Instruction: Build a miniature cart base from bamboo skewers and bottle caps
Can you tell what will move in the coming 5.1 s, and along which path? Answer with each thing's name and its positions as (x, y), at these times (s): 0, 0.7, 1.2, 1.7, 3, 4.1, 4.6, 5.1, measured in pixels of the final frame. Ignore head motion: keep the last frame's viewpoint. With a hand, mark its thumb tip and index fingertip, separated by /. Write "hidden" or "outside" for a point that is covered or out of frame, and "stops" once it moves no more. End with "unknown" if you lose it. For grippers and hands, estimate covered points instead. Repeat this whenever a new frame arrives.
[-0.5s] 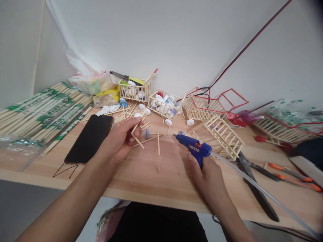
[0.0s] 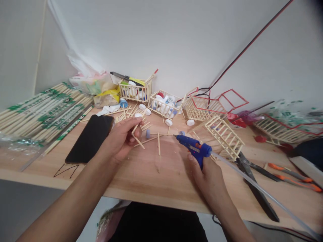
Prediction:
blue hot glue gun: (196, 147) (198, 148) (227, 146) outside (314, 185) (292, 173) stops
L-shaped bamboo stick piece: (133, 132) (133, 133) (133, 132) (132, 128) (201, 201) (183, 155) (179, 151) (178, 151)
left hand: (143, 120)/(142, 125) (142, 119)/(142, 124) (143, 119)/(142, 124) (141, 117)/(141, 121) (213, 204)/(200, 206) (148, 127)/(158, 124) (150, 134)/(159, 127) (150, 135)/(158, 129)
right hand: (189, 155)/(188, 157) (191, 155)/(189, 149) (226, 156)/(212, 155) outside/(320, 168) outside/(316, 180) (182, 150)/(186, 156) (177, 146)/(180, 152) (176, 147)/(179, 152)

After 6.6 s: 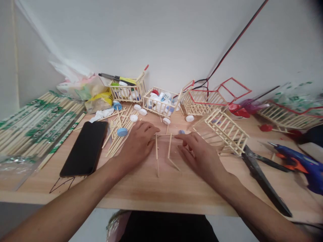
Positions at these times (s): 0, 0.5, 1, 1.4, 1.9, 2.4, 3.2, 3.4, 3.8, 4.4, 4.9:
L-shaped bamboo stick piece: (169, 156) (166, 156) (172, 155) (176, 154) (177, 155) stops
left hand: (152, 138)/(161, 133) (152, 139)/(161, 134) (153, 138)/(161, 134) (155, 138)/(163, 134) (157, 137)/(164, 134) (158, 139)/(165, 136) (165, 144)/(165, 142) (163, 143)/(165, 142) (164, 143)/(165, 141) (155, 141)/(164, 135) (156, 145)/(160, 140)
right hand: (182, 147)/(176, 138) (170, 150)/(166, 150) (174, 148)/(170, 149) (178, 149)/(172, 147) (179, 149)/(173, 148) stops

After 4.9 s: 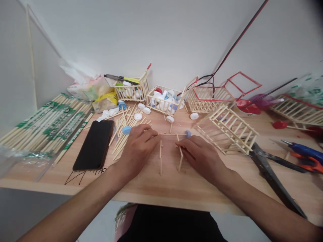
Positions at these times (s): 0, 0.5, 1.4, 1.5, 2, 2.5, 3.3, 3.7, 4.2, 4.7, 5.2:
L-shaped bamboo stick piece: (181, 153) (181, 153) (182, 153) (182, 153) (185, 153) stops
left hand: (159, 142)/(163, 138) (154, 162)/(158, 155) (155, 150)/(166, 143) (159, 142)/(168, 139) (171, 134)/(172, 138) (171, 133)/(170, 140) (170, 133)/(175, 133) (169, 133)/(176, 132) (174, 133)/(178, 134) (175, 134)/(179, 136) (178, 136)/(182, 139)

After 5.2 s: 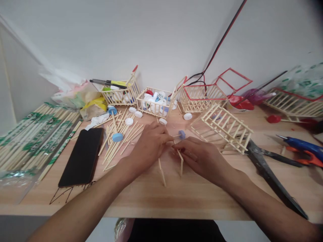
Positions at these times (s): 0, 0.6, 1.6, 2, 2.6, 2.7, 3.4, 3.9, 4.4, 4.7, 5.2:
left hand: (171, 141)/(175, 143) (167, 139)/(169, 141) (166, 136)/(166, 141) (159, 125)/(163, 125) (163, 138)/(166, 138) (163, 138)/(166, 139) (162, 136)/(164, 141) stops

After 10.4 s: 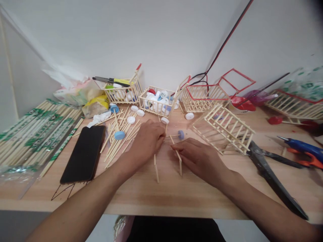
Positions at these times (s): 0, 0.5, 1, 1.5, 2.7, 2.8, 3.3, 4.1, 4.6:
left hand: (163, 136)/(165, 141) (164, 136)/(164, 141) (164, 136)/(163, 141) (163, 136)/(164, 141) (169, 137)/(172, 138) (170, 137)/(171, 140) (169, 137)/(172, 140) (166, 136)/(167, 139) (166, 136)/(167, 140)

